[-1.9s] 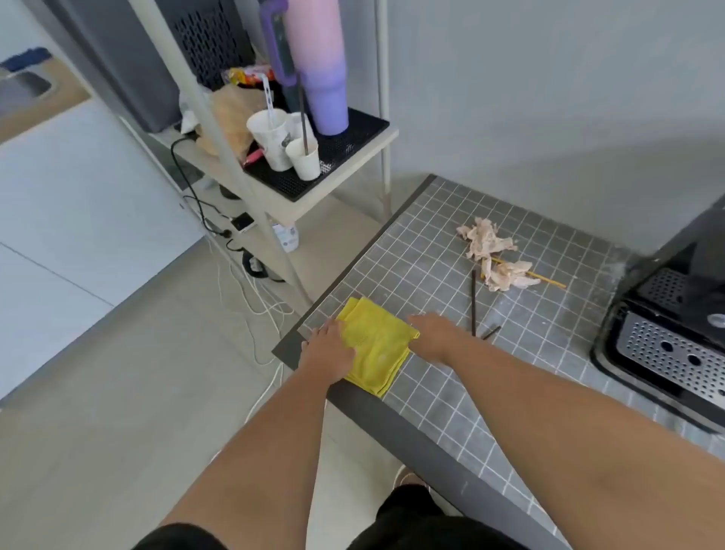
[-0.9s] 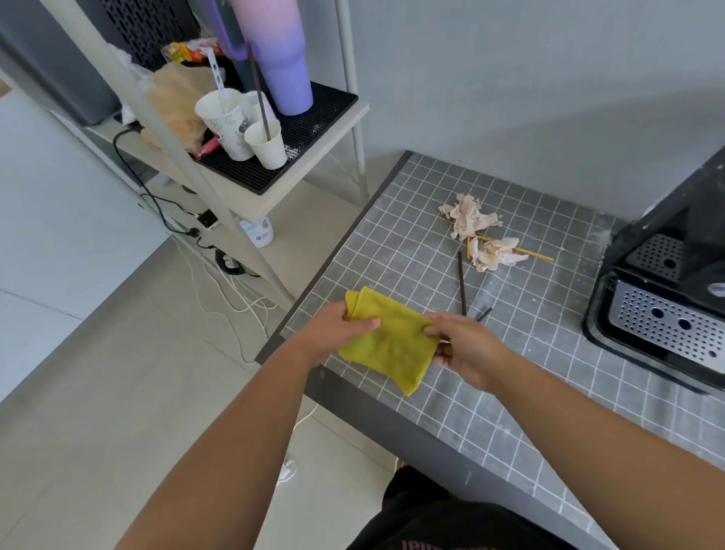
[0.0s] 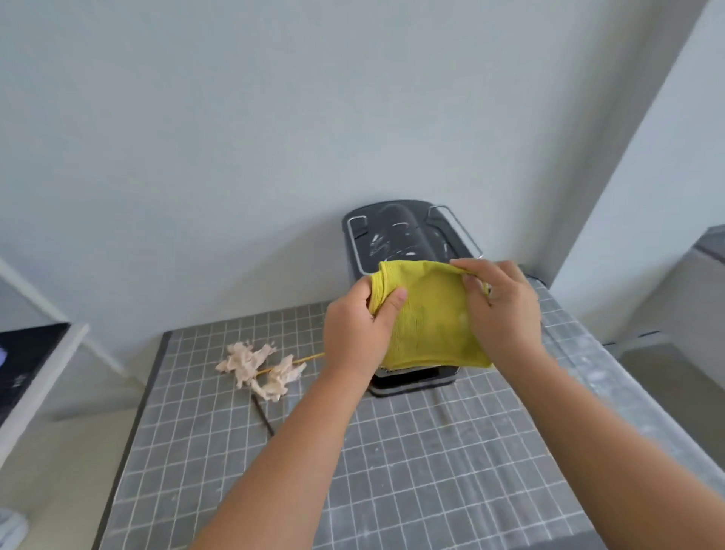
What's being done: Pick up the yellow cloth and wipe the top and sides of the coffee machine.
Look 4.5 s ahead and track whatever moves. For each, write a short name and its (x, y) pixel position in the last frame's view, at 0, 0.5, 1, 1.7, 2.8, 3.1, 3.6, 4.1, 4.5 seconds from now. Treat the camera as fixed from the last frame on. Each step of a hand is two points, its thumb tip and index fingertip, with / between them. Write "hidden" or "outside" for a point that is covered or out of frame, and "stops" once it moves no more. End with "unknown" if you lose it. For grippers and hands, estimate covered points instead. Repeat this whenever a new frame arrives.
yellow cloth: (432, 314) (428, 270) (417, 269) (401, 238) (405, 249) (391, 226) (413, 254) (405, 244) (404, 256)
left hand: (403, 287)/(391, 301) (410, 239)/(384, 243) (362, 239)/(352, 228) (347, 240)/(345, 221) (341, 243)/(336, 228) (343, 241)/(338, 228) (344, 241)/(342, 225) (344, 243)/(343, 227) (339, 243)/(335, 228)
right hand: (471, 275)/(451, 263) (459, 219)/(438, 215) (399, 280)/(382, 256) (393, 229)/(381, 233) (401, 255)/(382, 250) (389, 226)/(378, 226) (400, 259)/(385, 251) (389, 247)/(372, 233) (389, 265)/(364, 257)

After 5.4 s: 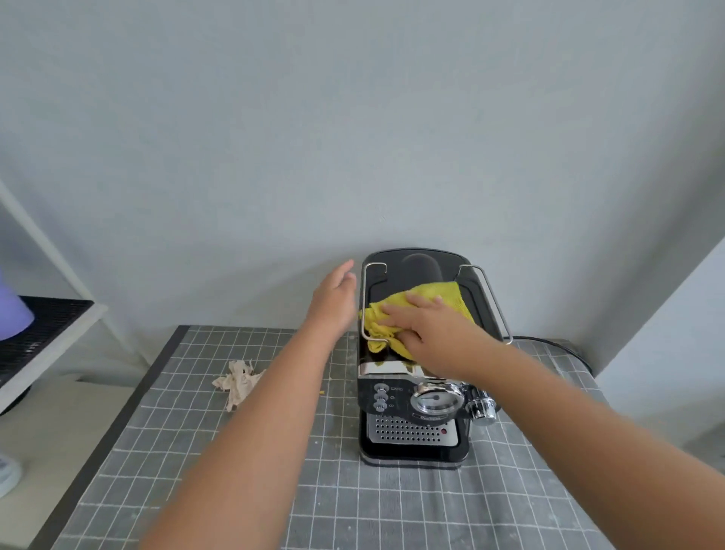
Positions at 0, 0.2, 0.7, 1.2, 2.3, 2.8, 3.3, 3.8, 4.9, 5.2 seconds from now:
yellow cloth: (413, 314) (431, 315) (419, 316) (414, 282) (422, 289) (424, 307) (434, 359) (491, 362) (472, 285) (460, 350)
left hand: (351, 273)/(354, 260) (376, 288)/(377, 265) (351, 292)/(358, 277) (352, 289)/(355, 282) (350, 281)/(349, 290) (351, 282)/(352, 289) (355, 278)/(348, 276) (400, 279)/(398, 267) (489, 329)/(478, 325) (492, 346)/(483, 342)
right hand: (400, 327)/(374, 316) (413, 322)/(403, 297) (392, 329)/(384, 305) (407, 283)/(410, 261) (412, 286)/(431, 271) (402, 308)/(424, 279) (437, 389)/(418, 369) (487, 338)/(476, 324) (487, 272)/(476, 262) (475, 320)/(454, 324)

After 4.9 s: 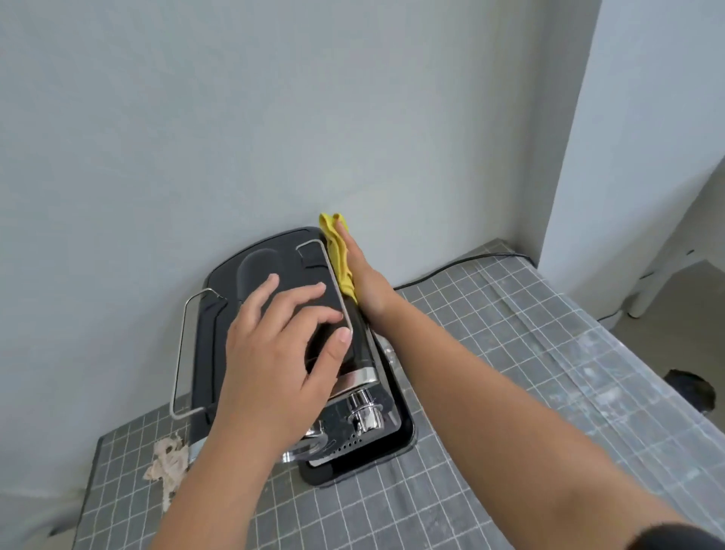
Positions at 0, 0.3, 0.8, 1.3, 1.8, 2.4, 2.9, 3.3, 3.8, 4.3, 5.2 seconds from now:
yellow cloth: (338, 256) (376, 323) (356, 277) (370, 299) (376, 315) (356, 291) (380, 356) (328, 254) (334, 252) (349, 281) (393, 414)
left hand: (341, 326)/(340, 319) (357, 344)/(350, 339) (381, 303)/(347, 252) (360, 296)/(330, 244) (362, 300)/(339, 248) (366, 294)/(340, 246) (370, 291)/(338, 247) (369, 286)/(324, 243) (377, 288)/(331, 242) stops
right hand: (341, 237)/(334, 225) (371, 287)/(362, 294) (343, 274)/(335, 261) (354, 289)/(344, 271) (367, 297)/(359, 297) (354, 273)/(339, 271) (376, 337)/(370, 307) (331, 267)/(327, 244) (333, 241)/(322, 232) (348, 284)/(343, 266) (387, 394)/(393, 373)

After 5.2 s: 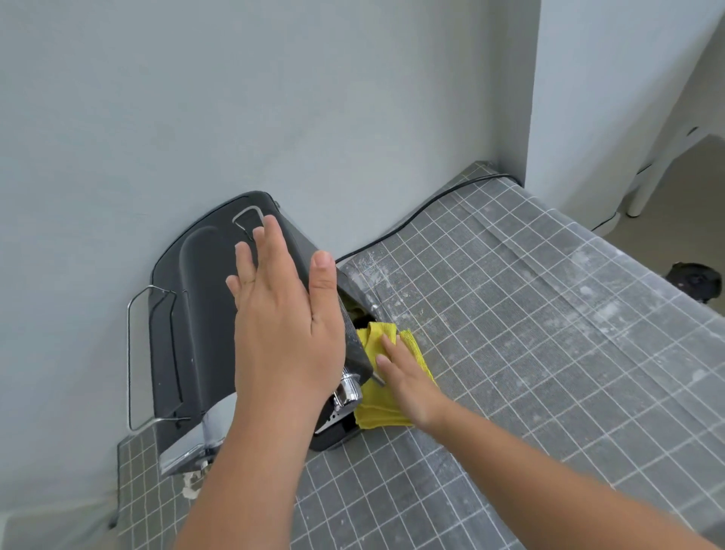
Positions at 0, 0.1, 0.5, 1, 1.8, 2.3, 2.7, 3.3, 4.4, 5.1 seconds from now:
yellow cloth: (387, 374) (387, 375) (380, 348) (429, 267) (269, 210) (324, 339) (261, 349) (198, 330) (157, 305) (159, 328)
left hand: (318, 256)/(265, 214) (319, 257)/(265, 214) (319, 257)/(267, 217) (318, 255)/(266, 216) (301, 244)/(249, 207) (123, 341)/(92, 319) (112, 376)/(91, 347) (101, 381)/(128, 348) (109, 382)/(96, 364) (112, 382)/(95, 362)
right hand: (377, 357)/(382, 332) (374, 380)/(380, 336) (384, 348)/(376, 330) (440, 249)/(430, 248) (274, 233)/(265, 227) (321, 345)/(287, 326) (225, 400)/(223, 363) (181, 352)/(171, 319) (144, 332)/(142, 320) (150, 377)/(128, 373)

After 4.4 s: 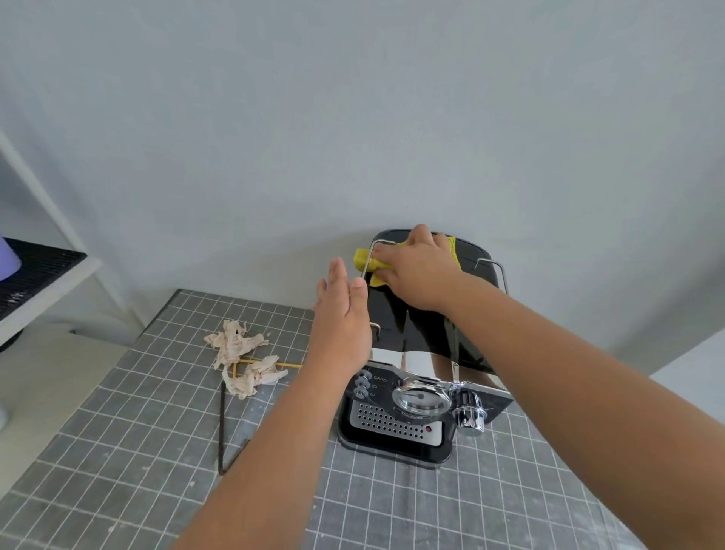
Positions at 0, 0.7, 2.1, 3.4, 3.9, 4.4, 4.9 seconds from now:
yellow cloth: (397, 259) (403, 276) (433, 274) (437, 255) (414, 245) (431, 246) (427, 255)
left hand: (359, 277)/(338, 256) (359, 278)/(341, 254) (361, 281)/(366, 258) stops
right hand: (378, 266)/(372, 256) (371, 295)/(350, 278) (425, 269)/(414, 244) (434, 243)/(423, 239) (407, 247)/(401, 230) (430, 244)/(419, 236) (426, 255)/(413, 241)

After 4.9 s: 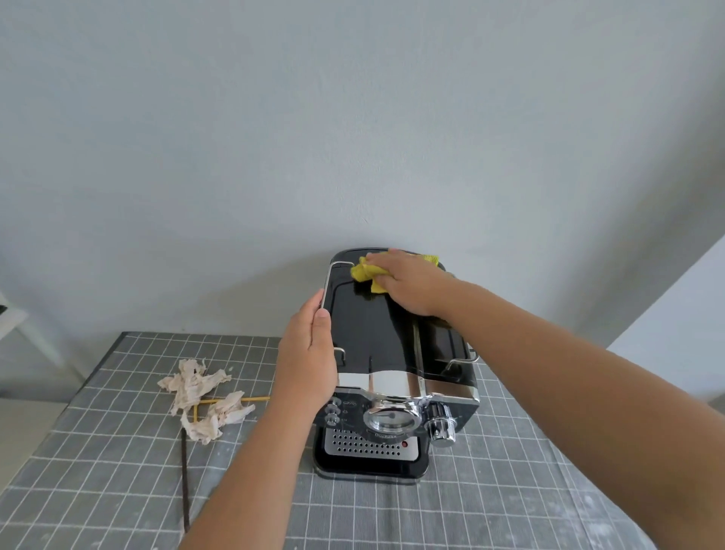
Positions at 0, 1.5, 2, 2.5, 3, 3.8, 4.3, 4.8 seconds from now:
yellow cloth: (383, 272) (399, 357) (416, 285) (423, 285) (376, 323) (348, 288) (359, 291) (397, 297)
left hand: (320, 306)/(322, 284) (319, 308)/(326, 293) (320, 308)/(331, 295) (319, 305)/(336, 295) (318, 308)/(313, 285) (318, 308)/(293, 279) (318, 308)/(294, 276) (255, 311)/(264, 288)
right hand: (381, 273)/(368, 260) (391, 391)/(351, 373) (417, 302)/(416, 299) (419, 305)/(418, 298) (365, 344)/(344, 314) (345, 298)/(327, 284) (350, 300)/(342, 285) (406, 265)/(383, 260)

